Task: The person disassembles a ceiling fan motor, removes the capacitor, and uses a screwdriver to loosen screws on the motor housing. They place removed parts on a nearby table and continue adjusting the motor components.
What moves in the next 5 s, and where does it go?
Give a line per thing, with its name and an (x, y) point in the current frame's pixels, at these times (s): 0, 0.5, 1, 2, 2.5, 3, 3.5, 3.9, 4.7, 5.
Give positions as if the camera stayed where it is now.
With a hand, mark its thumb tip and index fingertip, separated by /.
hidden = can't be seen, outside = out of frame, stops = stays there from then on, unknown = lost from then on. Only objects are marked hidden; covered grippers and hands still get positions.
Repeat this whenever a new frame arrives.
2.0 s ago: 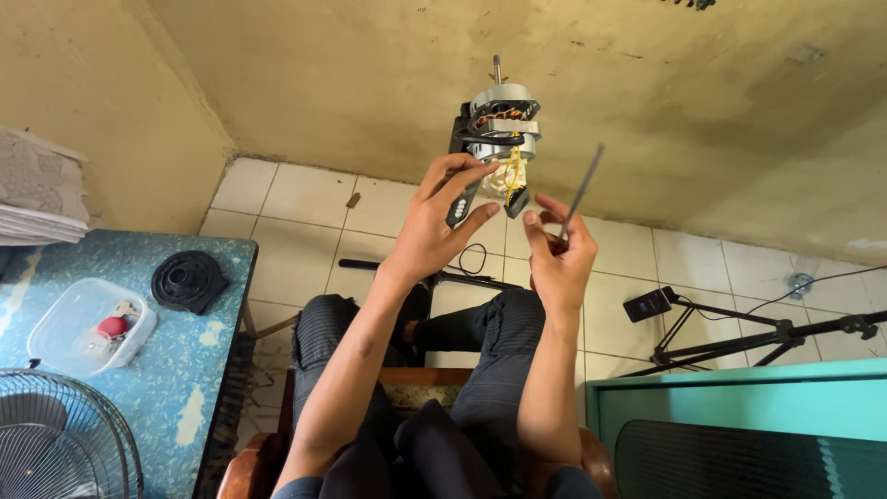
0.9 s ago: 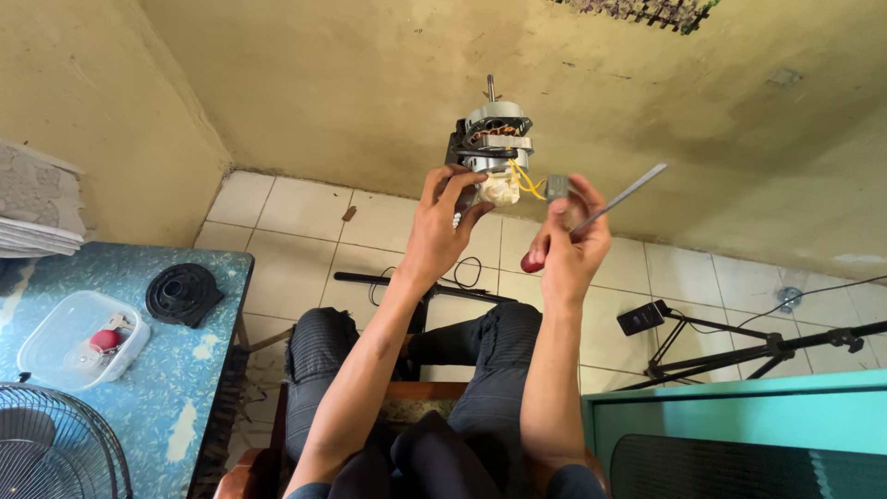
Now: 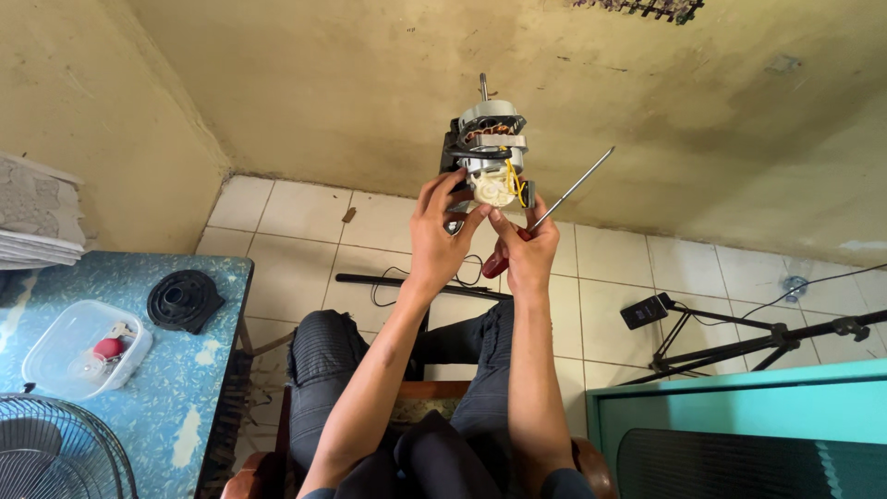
red-handled screwdriver: (539, 223) (536, 218) (533, 225) (527, 226) (524, 232) (523, 232) (513, 228) (525, 220) (540, 220) (543, 223)
cream plastic gearbox: (493, 190) (490, 192) (490, 195) (483, 200) (480, 202) (476, 200) (473, 201) (483, 192) (504, 188) (505, 189)
dark capacitor with yellow wires: (529, 194) (527, 199) (524, 203) (520, 205) (518, 210) (517, 208) (509, 210) (519, 203) (540, 199) (543, 200)
left hand: (484, 208)/(463, 171) (479, 210)/(469, 185) (478, 212)/(470, 187) (469, 218)/(462, 197) (465, 220)/(458, 199) (461, 218)/(453, 200) (462, 221)/(453, 198) (460, 205)/(461, 186) (475, 195)/(486, 198) (479, 193)/(487, 201)
right hand: (494, 215)/(518, 182) (491, 213)/(507, 184) (488, 217)/(506, 186) (484, 221)/(500, 190) (482, 223)/(499, 193) (483, 222)/(500, 191) (481, 221)/(492, 189) (489, 209)/(497, 187) (517, 206)/(513, 211) (518, 204)/(515, 219)

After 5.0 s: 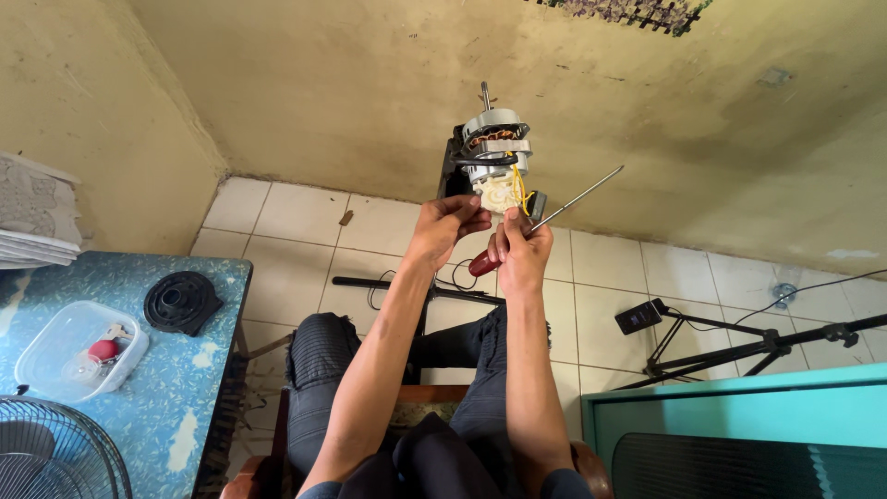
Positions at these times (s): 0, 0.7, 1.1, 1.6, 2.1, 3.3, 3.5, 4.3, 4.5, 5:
red-handled screwdriver: (536, 227) (531, 229) (528, 227) (523, 229) (519, 243) (504, 258) (495, 261) (377, 270) (335, 281) (216, 309)
cream plastic gearbox: (499, 194) (496, 196) (495, 199) (489, 204) (484, 217) (468, 236) (454, 240) (298, 281) (240, 306) (98, 357)
dark capacitor with yellow wires: (536, 205) (534, 203) (530, 204) (524, 207) (519, 211) (515, 227) stops
left hand: (473, 198)/(482, 206) (472, 195)/(481, 201) (452, 194)/(450, 160) (472, 177)/(466, 146) (468, 179)/(461, 148) (457, 208)/(451, 194) (448, 222)/(451, 222) (319, 263)/(321, 248) (277, 289)/(275, 273) (148, 339)/(131, 318)
right hand: (512, 209)/(509, 224) (511, 210)/(507, 219) (506, 213)/(503, 223) (499, 219)/(500, 229) (496, 235)/(497, 212) (480, 247)/(485, 223) (472, 247)/(476, 232) (352, 268)/(347, 252) (304, 288)/(300, 269) (183, 328)/(186, 306)

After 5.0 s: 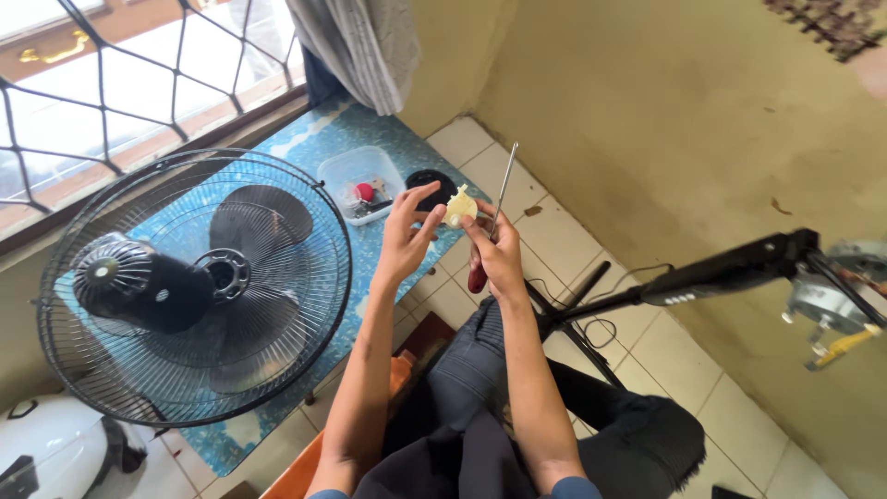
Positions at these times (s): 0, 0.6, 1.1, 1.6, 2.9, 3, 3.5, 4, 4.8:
red-handled screwdriver: (495, 222) (427, 186) (416, 185) (414, 185) (456, 196) (471, 198) (624, 259) (849, 361) (841, 327)
cream plastic gearbox: (460, 208) (386, 174) (376, 175) (369, 181) hidden hidden (432, 218) stops
fan motor with copper windings: (859, 281) (859, 281) (859, 281) (859, 281) (859, 281) (859, 281) (859, 281) (859, 281) (844, 251)
left hand: (443, 209)/(439, 184) (396, 206)/(378, 187) (396, 207)/(359, 185) (405, 212)/(376, 186) (437, 222)/(428, 200) (442, 218)/(435, 201) (589, 256)/(593, 234) (762, 288)/(783, 254) (807, 264)/(836, 248)
right hand: (468, 219)/(470, 202) (401, 188)/(405, 172) (393, 194)/(398, 175) (399, 192)/(399, 190) (449, 196)/(455, 195) (461, 197)/(467, 198) (610, 247)/(606, 253) (825, 331)/(820, 329) (815, 306)/(845, 293)

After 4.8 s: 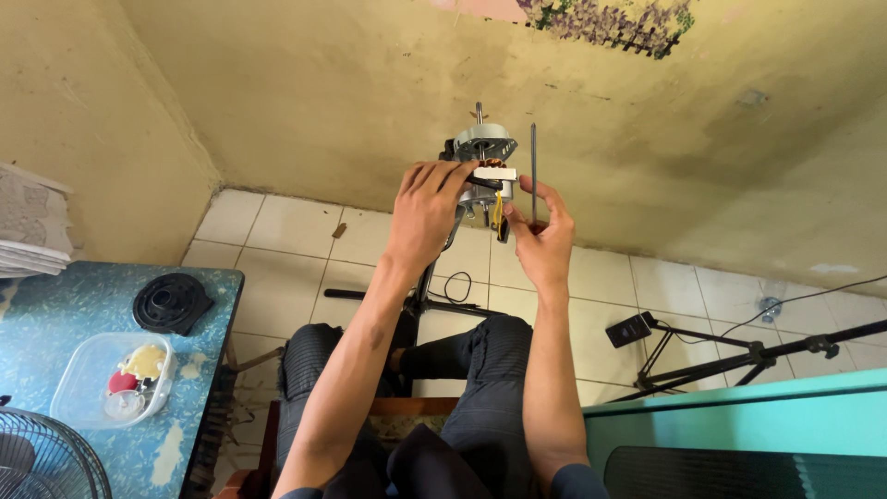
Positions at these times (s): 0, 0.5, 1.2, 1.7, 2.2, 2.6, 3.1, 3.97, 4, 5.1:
red-handled screwdriver: (534, 211) (515, 221) (566, 187) (531, 174) (508, 197) (502, 201) (510, 201) (523, 173) (521, 176) (508, 188)
dark capacitor with yellow wires: (503, 230) (503, 230) (559, 176) (544, 151) (560, 140) stops
round silver motor end cover: (485, 194) (485, 194) (485, 194) (485, 194) (489, 187) (487, 187) (490, 185) (495, 171) (495, 172) (485, 170)
fan motor with copper windings: (485, 158) (483, 157) (484, 155) (477, 153) (478, 149) (479, 150) (479, 148) (474, 145) (474, 146) (470, 139)
left hand: (467, 186)/(471, 163) (472, 172)/(472, 162) (476, 174)/(481, 149) (500, 183)/(495, 169) (494, 171)/(495, 160) (496, 170)/(493, 156) (498, 172)/(495, 159) (490, 151)/(489, 138) (490, 151)/(491, 137) (481, 152)/(497, 138)
right hand: (508, 207)/(520, 183) (488, 228)/(517, 203) (531, 178)/(537, 162) (515, 174)/(515, 163) (458, 204)/(506, 185) (456, 197)/(507, 179) (457, 196)/(505, 184) (466, 184)/(512, 157) (465, 185)/(512, 157) (450, 179)/(502, 158)

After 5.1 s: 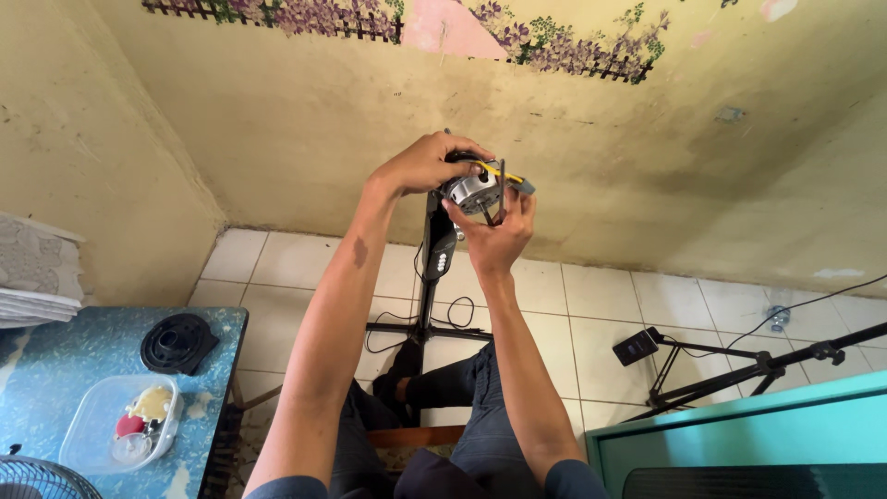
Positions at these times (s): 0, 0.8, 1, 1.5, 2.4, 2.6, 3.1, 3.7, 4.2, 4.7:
red-handled screwdriver: (502, 208) (491, 202) (500, 204) (498, 216) (505, 216) (506, 218) (514, 217) (515, 220) stops
dark capacitor with yellow wires: (521, 186) (521, 186) (521, 186) (505, 153) (495, 157) (496, 154) (496, 142) (495, 136) (492, 144) (492, 144)
round silver motor end cover: (477, 193) (474, 196) (477, 199) (477, 200) (481, 202) (483, 202) (489, 204) (492, 208) (493, 210) (497, 214)
left hand: (474, 174)/(490, 159) (468, 174)/(489, 151) (480, 185)/(492, 159) (478, 162)/(493, 142) (475, 184)/(480, 167) (477, 179)/(482, 161) (481, 172)/(490, 146) (482, 178)/(496, 150) (482, 184)/(496, 167) (471, 190)/(479, 176)
right hand: (446, 201)/(495, 179) (450, 207)/(496, 176) (451, 204)/(496, 174) (449, 213)/(499, 180) (454, 215)/(497, 188) (458, 216)/(500, 192) (463, 217)/(506, 195) (466, 222)/(512, 195) stops

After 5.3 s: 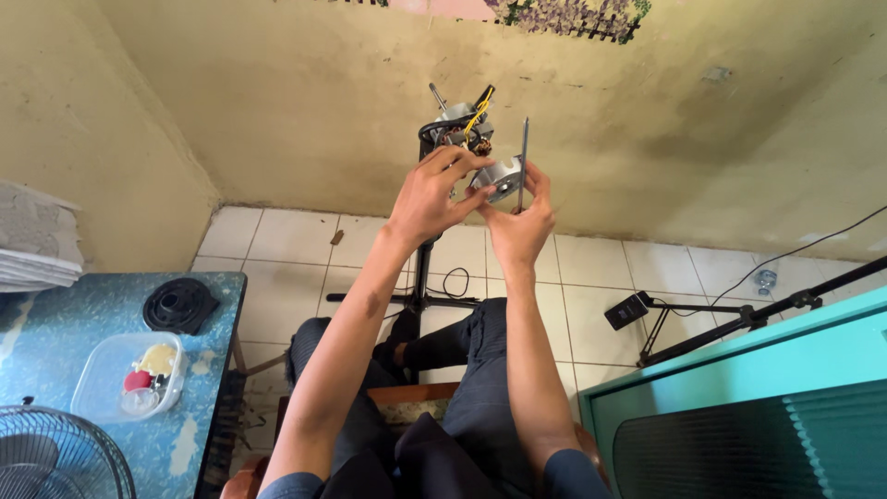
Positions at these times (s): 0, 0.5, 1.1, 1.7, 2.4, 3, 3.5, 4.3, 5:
red-handled screwdriver: (521, 187) (492, 200) (339, 234) (241, 302) (225, 305) (218, 306) (220, 309) (193, 346) (174, 352)
round silver motor end cover: (499, 180) (465, 188) (292, 250) (212, 322) (204, 334) (190, 328) (202, 334) (191, 372) (190, 373)
clear plastic parts container: (129, 377) (129, 377) (129, 377) (129, 377) (94, 376) (67, 363) (45, 371) stops
left hand: (492, 190)/(491, 161) (457, 197)/(457, 165) (272, 242)/(268, 216) (208, 328)/(170, 304) (182, 370)/(156, 330) (168, 356)/(148, 333) (189, 359)/(171, 342) (190, 383)/(146, 379) (183, 386)/(145, 375)
right hand: (474, 192)/(521, 164) (443, 206)/(491, 161) (308, 248)/(315, 235) (225, 313)/(238, 296) (219, 321)/(231, 311) (210, 315)/(217, 310) (216, 319)/(225, 313) (190, 352)/(196, 338) (170, 351)/(160, 340)

